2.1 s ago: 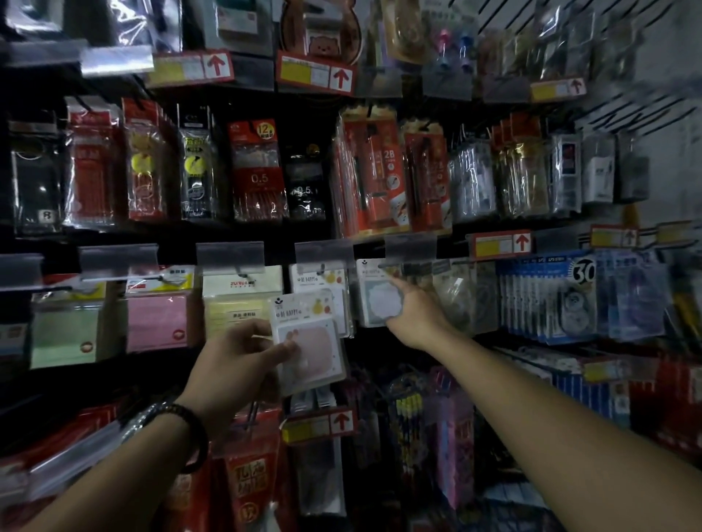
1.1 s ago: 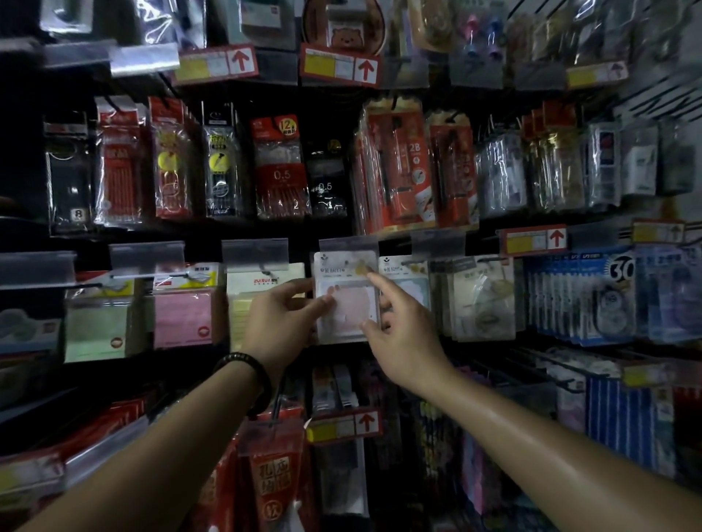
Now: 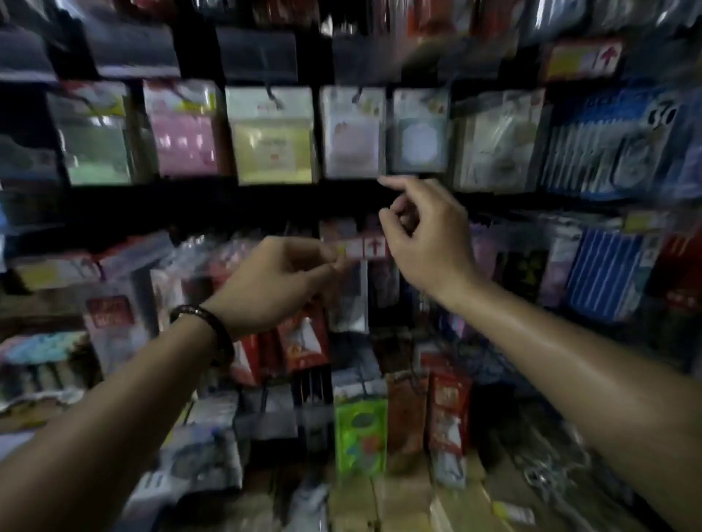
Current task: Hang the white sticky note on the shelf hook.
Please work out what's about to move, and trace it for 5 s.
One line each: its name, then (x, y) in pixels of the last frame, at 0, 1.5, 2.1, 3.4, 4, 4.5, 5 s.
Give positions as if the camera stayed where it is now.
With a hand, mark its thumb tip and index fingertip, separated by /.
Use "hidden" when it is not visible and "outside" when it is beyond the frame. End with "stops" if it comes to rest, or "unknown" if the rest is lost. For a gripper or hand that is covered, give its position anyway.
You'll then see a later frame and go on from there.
green-bordered sticky note pack: hidden outside outside outside outside (296, 481) (346, 306)
green-bordered sticky note pack: hidden outside outside outside outside (338, 475) (403, 306)
left hand: (339, 262)/(342, 276) outside outside outside outside (318, 509)/(307, 483) (366, 331)/(358, 301)
right hand: (387, 206)/(384, 178) outside outside outside outside (348, 503)/(350, 451) (424, 328)/(424, 274)

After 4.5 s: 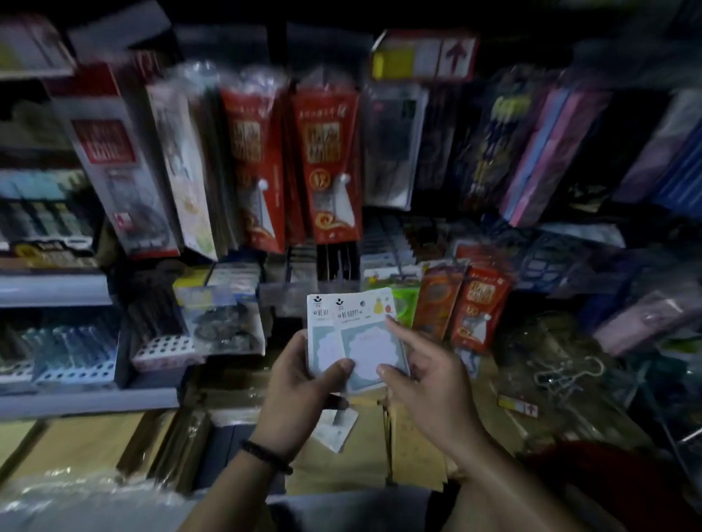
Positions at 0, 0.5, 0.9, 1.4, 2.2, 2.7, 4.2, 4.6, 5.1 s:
green-bordered sticky note pack: (325, 340) (427, 101) outside outside outside outside outside outside outside
green-bordered sticky note pack: (371, 338) (507, 115) outside outside outside outside outside hidden hidden
left hand: (347, 366)/(336, 343) (442, 154)/(434, 115) outside outside outside outside outside outside (450, 22)/outside
right hand: (380, 364)/(386, 317) (524, 158)/(548, 66) outside outside outside outside outside outside outside

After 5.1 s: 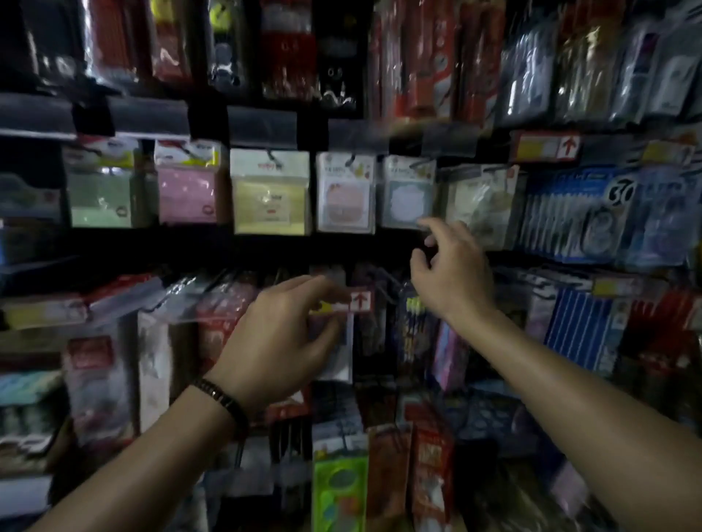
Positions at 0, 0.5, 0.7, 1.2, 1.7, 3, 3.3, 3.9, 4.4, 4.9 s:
pink sticky note pack: hidden hidden hidden hidden hidden outside outside outside outside (318, 374)
green-bordered sticky note pack: hidden hidden hidden hidden hidden outside outside outside outside (377, 383)
left hand: (338, 315)/(346, 301) outside outside outside outside outside outside outside outside (330, 393)/(330, 357)
right hand: (416, 247)/(418, 220) outside outside outside outside outside outside outside outside/(369, 507) (400, 401)/(413, 333)

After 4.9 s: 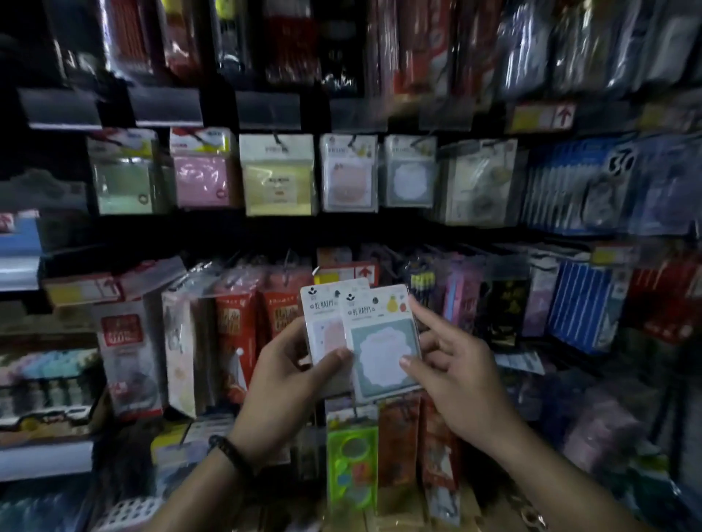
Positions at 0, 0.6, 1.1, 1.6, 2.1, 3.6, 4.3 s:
pink sticky note pack: (328, 335) (346, 211) (351, 198) (351, 192) (357, 184) (348, 167) (343, 176)
green-bordered sticky note pack: (382, 342) (436, 187) (430, 168) (410, 173) stops
left hand: (339, 351)/(339, 319) (329, 216)/(335, 203) (337, 201)/(340, 190) (339, 196)/(339, 191) (346, 190)/(347, 183) (338, 194)/(339, 166) (281, 334)/(287, 332)
right hand: (404, 358)/(415, 296) (454, 198)/(470, 146) (451, 178)/(460, 137) (425, 178)/(428, 149) (366, 198)/(385, 152) (356, 197)/(373, 137) (362, 320)/(361, 314)

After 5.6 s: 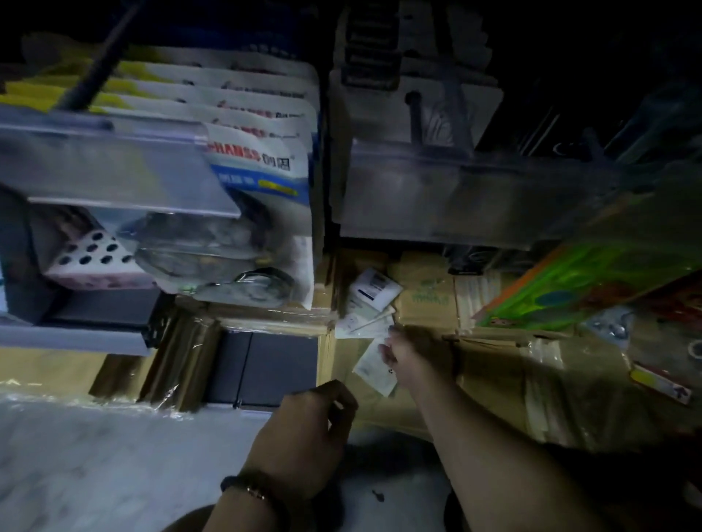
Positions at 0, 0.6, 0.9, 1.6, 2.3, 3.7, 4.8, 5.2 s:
white sticky note pack: (365, 325) (371, 336) (404, 355) (458, 402) hidden hidden hidden hidden
left hand: (347, 406)/(355, 407) (353, 404)/(360, 406) (377, 420)/(378, 424) (442, 415)/(445, 388) unknown
right hand: (386, 332)/(382, 342) (390, 340)/(378, 360) (432, 361)/(424, 365) (489, 456)/(488, 434) unknown

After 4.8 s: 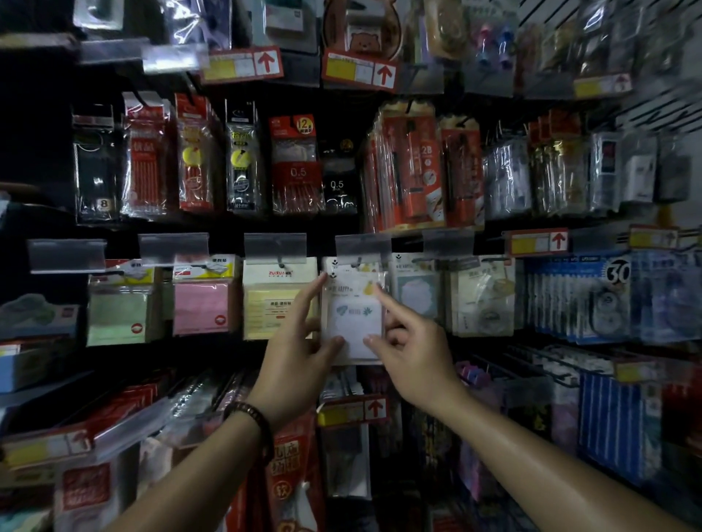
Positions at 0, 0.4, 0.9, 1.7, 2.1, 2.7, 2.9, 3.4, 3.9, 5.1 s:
white sticky note pack with blue print: (354, 316) (362, 287) (361, 295) (351, 300) hidden hidden hidden hidden hidden hidden
left hand: (337, 336)/(327, 272) (338, 324)/(335, 265) (354, 327)/(341, 270) (303, 408)/(306, 393) outside outside outside outside outside outside
right hand: (369, 335)/(381, 280) (379, 303)/(384, 259) (383, 305)/(384, 265) (384, 342)/(384, 316) outside outside outside outside outside outside

